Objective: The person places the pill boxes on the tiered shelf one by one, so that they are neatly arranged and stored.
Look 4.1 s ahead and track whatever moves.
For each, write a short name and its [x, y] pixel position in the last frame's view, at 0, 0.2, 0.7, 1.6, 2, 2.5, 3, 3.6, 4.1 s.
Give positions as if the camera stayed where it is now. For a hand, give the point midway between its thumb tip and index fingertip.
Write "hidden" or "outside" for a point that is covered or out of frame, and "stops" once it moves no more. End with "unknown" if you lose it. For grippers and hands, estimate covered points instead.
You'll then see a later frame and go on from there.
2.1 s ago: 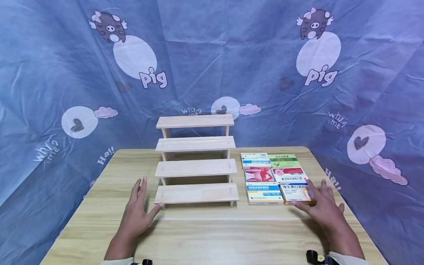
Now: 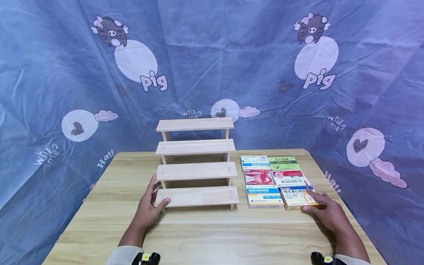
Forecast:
white, blue and orange vitamin box: [298, 197] [298, 197] [301, 196] [301, 185] [296, 176] [288, 161] [276, 148] [257, 128] [240, 121]
right hand: [313, 197] [314, 198] [315, 198] [314, 187] [310, 178] [300, 163] [287, 149] [267, 128] [249, 120]

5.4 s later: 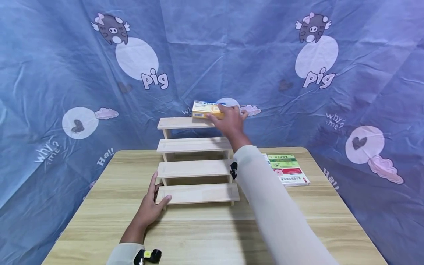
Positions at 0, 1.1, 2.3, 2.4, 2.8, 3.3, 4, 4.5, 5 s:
white, blue and orange vitamin box: [209, 110] [181, 117] [181, 121] stops
right hand: [216, 108] [188, 114] [189, 118] [190, 117] [199, 115] [215, 115] [233, 120] [252, 128] [267, 139]

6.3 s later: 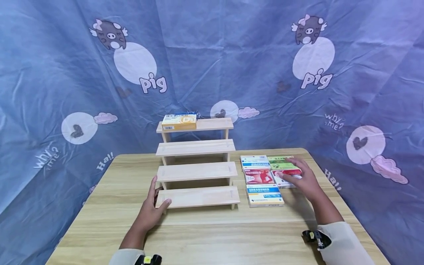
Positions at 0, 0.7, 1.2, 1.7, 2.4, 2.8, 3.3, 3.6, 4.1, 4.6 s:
right hand: [289, 168] [295, 170] [302, 174] [302, 178] [301, 182] [301, 182] [302, 182] [303, 181] [304, 181] [307, 179]

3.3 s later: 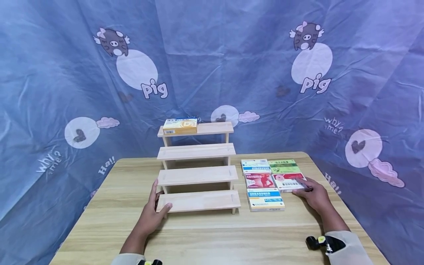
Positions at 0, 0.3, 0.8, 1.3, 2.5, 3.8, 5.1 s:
red and white pill box: [290, 182] [291, 182] [291, 182] [293, 179] [300, 168] [299, 157] [271, 131]
right hand: [303, 185] [304, 185] [305, 184] [307, 182] [315, 174] [312, 163] [283, 132]

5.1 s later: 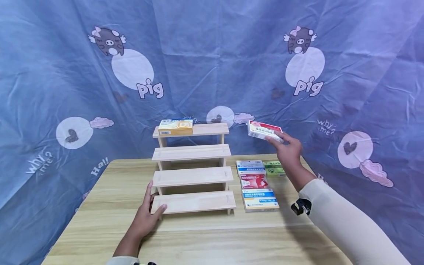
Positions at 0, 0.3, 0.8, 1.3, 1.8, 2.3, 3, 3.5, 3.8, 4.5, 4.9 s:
red and white pill box: [266, 132] [261, 126] [251, 118] [237, 118] [224, 121] [218, 123] [212, 126] stops
right hand: [277, 134] [273, 127] [264, 119] [249, 119] [234, 122] [227, 124] [220, 127] [219, 127] [223, 126] [235, 128] [239, 133]

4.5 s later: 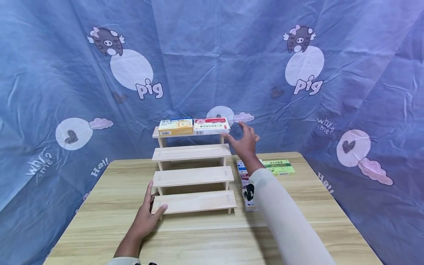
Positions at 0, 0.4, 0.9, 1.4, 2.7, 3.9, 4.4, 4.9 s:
right hand: [235, 128] [240, 132] [249, 138] [260, 143] [284, 165] [286, 170] stops

